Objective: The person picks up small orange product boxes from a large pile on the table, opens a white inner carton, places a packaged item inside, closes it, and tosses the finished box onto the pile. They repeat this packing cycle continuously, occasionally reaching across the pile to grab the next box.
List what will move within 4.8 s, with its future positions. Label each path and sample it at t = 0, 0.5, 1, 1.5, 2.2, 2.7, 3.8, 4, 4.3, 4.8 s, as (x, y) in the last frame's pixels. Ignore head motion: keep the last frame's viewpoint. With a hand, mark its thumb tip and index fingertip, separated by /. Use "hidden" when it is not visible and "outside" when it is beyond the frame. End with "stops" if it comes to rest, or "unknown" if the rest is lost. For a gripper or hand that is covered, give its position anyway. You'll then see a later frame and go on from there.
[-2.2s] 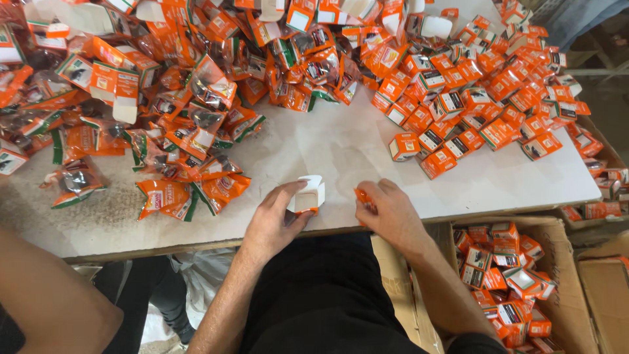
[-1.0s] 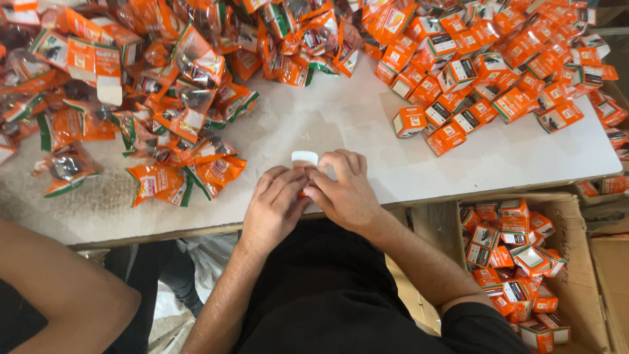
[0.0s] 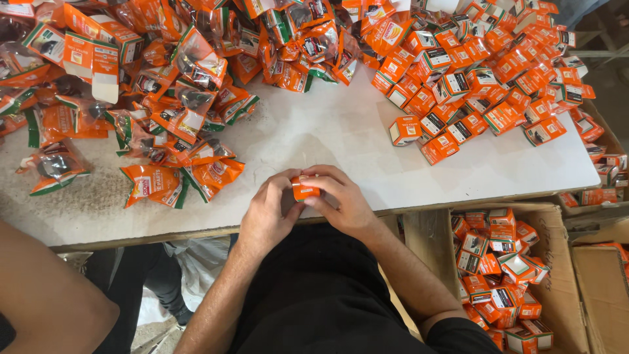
small orange carton: (306, 188) (307, 186) (434, 89) (429, 94) stops
small orange carton: hidden hidden hidden hidden (306, 172) (309, 168) (309, 186) (307, 184) (304, 182) (305, 177)
orange plastic parts packet: (213, 175) (213, 175) (269, 178) (322, 188) (329, 200) (333, 179) (345, 183) (335, 180) (306, 189) (309, 182)
left hand: (304, 205)/(291, 183) (300, 208)/(303, 196) (257, 202)/(256, 175) (95, 79)/(102, 38) (293, 179)/(294, 155) (297, 188)/(295, 174) (316, 203)/(296, 187) (318, 202)/(304, 167) (313, 201)/(303, 169) (314, 197)/(304, 172)
right hand: (309, 199)/(306, 182) (314, 208)/(309, 192) (398, 125)/(403, 110) (314, 190)/(317, 183) (304, 203)/(316, 182) (324, 178)/(321, 166) (342, 197)/(347, 165) (337, 195)/(344, 175) (314, 199)/(306, 178) (310, 179)/(311, 167)

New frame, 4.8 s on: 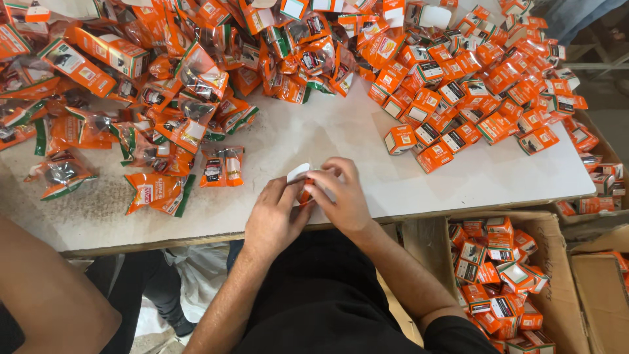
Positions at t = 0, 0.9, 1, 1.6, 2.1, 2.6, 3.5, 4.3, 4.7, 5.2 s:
small orange carton: (302, 185) (301, 183) (300, 182) (299, 194) (298, 191) (420, 134) (450, 112) stops
small orange carton: hidden hidden hidden hidden hidden hidden outside (297, 186) (304, 193) (301, 187)
orange plastic parts packet: (222, 166) (222, 166) (222, 166) (222, 166) (222, 166) (227, 166) (340, 191) (321, 187) (330, 189) (343, 193)
left hand: (311, 205)/(302, 180) (296, 207)/(301, 189) (298, 206)/(299, 188) (296, 208)/(282, 190) (299, 209)/(292, 198) (236, 191)/(225, 166) outside (273, 211)/(289, 187) (311, 209)/(297, 182) (308, 210)/(302, 169)
right hand: (307, 187)/(308, 175) (307, 200)/(316, 172) (309, 200)/(313, 174) (306, 207)/(294, 187) (303, 208)/(300, 195) (418, 147)/(428, 136) (333, 184)/(335, 175) (309, 180)/(310, 166) (315, 184)/(311, 165) (339, 204)/(344, 182)

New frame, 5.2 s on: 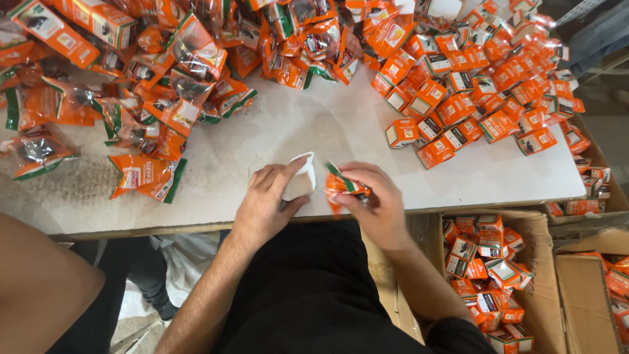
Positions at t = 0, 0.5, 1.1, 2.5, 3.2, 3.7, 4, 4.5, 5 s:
small orange carton: (300, 178) (305, 176) (300, 179) (300, 186) (429, 140) (449, 113) (449, 113) hidden hidden
small orange carton: hidden hidden hidden hidden hidden hidden hidden (302, 47) (295, 179)
orange plastic parts packet: (344, 187) (304, 184) (301, 184) hidden hidden hidden hidden hidden hidden
orange plastic parts packet: (146, 176) (146, 176) (146, 176) (146, 176) (177, 179) (310, 174) (305, 191) (350, 175) (325, 188)
left hand: (305, 202)/(301, 159) (304, 202)/(297, 169) (300, 204)/(293, 174) (300, 201)/(286, 186) (178, 192)/(164, 171) (259, 93)/(267, 74) outside (282, 63)/outside (279, 198)/(285, 179)
right hand: (338, 198)/(345, 176) (316, 190)/(303, 172) (304, 203)/(304, 178) (301, 196)/(297, 183) (427, 151)/(436, 145) (301, 192)/(304, 156) (301, 192)/(300, 176) (326, 164)/(331, 159) (315, 174)/(314, 169)

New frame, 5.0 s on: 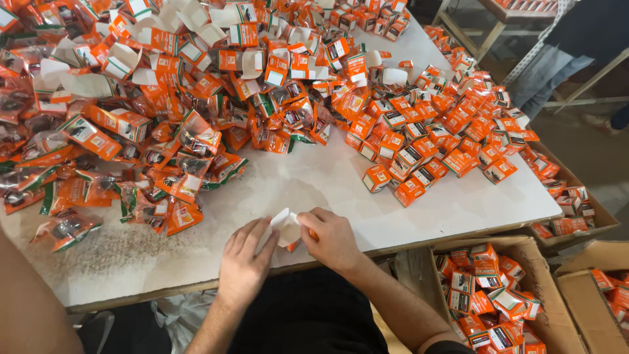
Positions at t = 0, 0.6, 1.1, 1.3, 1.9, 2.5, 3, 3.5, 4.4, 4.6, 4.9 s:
small orange carton: (286, 229) (284, 222) (284, 222) (285, 220) (287, 224) (291, 218) (289, 223) (291, 232) (298, 232) (387, 192) (430, 171)
orange plastic parts packet: (311, 233) (333, 218) (286, 228) (286, 227) (286, 230) (288, 229) (290, 228) hidden hidden hidden hidden
left hand: (274, 250)/(277, 231) (290, 237)/(276, 211) (293, 241)/(279, 211) (292, 243)/(283, 210) (294, 242)/(284, 217) (289, 248)/(287, 224) (289, 243)/(282, 230) (292, 248)/(282, 235) (288, 254)/(284, 235) (282, 244)/(274, 224) (261, 144)/(257, 124)
right hand: (303, 223)/(301, 218) (330, 233)/(326, 199) (311, 236)/(293, 212) (304, 235)/(289, 214) (303, 232)/(293, 220) (293, 239)/(291, 222) (306, 230)/(308, 210) (300, 237)/(299, 215) (308, 247)/(302, 231) (385, 206)/(399, 193) (418, 182)/(432, 167)

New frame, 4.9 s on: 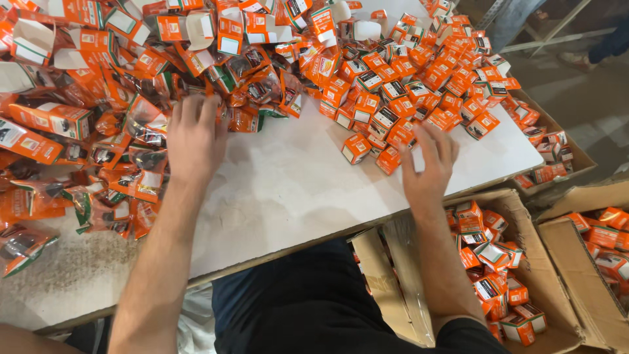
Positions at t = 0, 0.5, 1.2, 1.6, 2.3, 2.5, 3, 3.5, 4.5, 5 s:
orange carton with black and white label: (230, 32) (230, 32) (220, 12) (386, 128) (388, 123) stops
small orange carton: (259, 28) (259, 28) (259, 28) (259, 28) (263, 38) (274, 32) (267, 216) (270, 206) stops
orange plastic parts packet: (204, 110) (292, 177) hidden hidden (318, 211) (328, 203) (294, 212) (296, 212) (272, 213) (271, 214)
left hand: (224, 123)/(215, 100) (288, 168)/(284, 159) (253, 40)/(233, 17) (385, 152)/(393, 122) (269, 50)/(275, 38) (274, 49)/(273, 38) (254, 234)/(260, 220) (277, 224)/(260, 209) (276, 230)/(261, 200) (276, 229)/(264, 208)
right hand: (399, 147)/(413, 129) (285, 194)/(295, 146) (294, 214)/(281, 203) (293, 208)/(290, 203) (300, 199)/(309, 216) (310, 191)/(308, 202) (280, 214)/(280, 203) (282, 230)/(287, 197) (274, 203)/(267, 197) (276, 209)/(273, 201)

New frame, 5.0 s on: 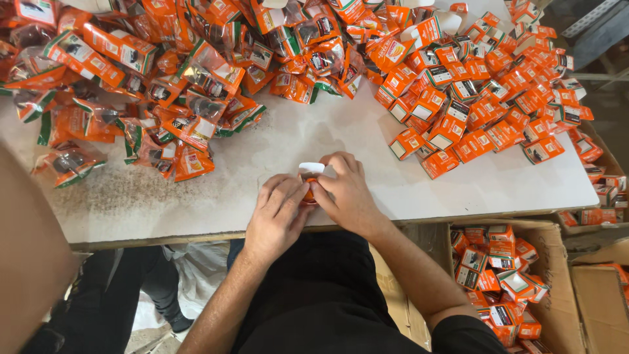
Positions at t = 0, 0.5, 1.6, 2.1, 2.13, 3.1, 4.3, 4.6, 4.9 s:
small orange carton: (311, 184) (313, 183) (308, 193) (356, 161) (368, 154) (384, 144) stops
small orange carton: hidden hidden hidden hidden hidden (123, 8) (309, 184) stops
orange plastic parts packet: (192, 130) (192, 130) (192, 130) (185, 130) (184, 130) (320, 204) (332, 188) (333, 192) (334, 196)
left hand: (311, 207)/(307, 184) (315, 207)/(310, 183) (311, 210)/(298, 184) (234, 157)/(214, 125) (226, 151)/(209, 122) (170, 38)/outside (287, 209)/(300, 191) (298, 215)/(293, 202) (306, 201)/(297, 175)
right hand: (314, 187)/(312, 178) (336, 190)/(338, 169) (312, 201)/(309, 189) (357, 178)/(356, 162) (362, 174)/(362, 158) (329, 201)/(314, 184) (322, 188)/(321, 180) (318, 181)/(321, 177) (330, 204)/(335, 173)

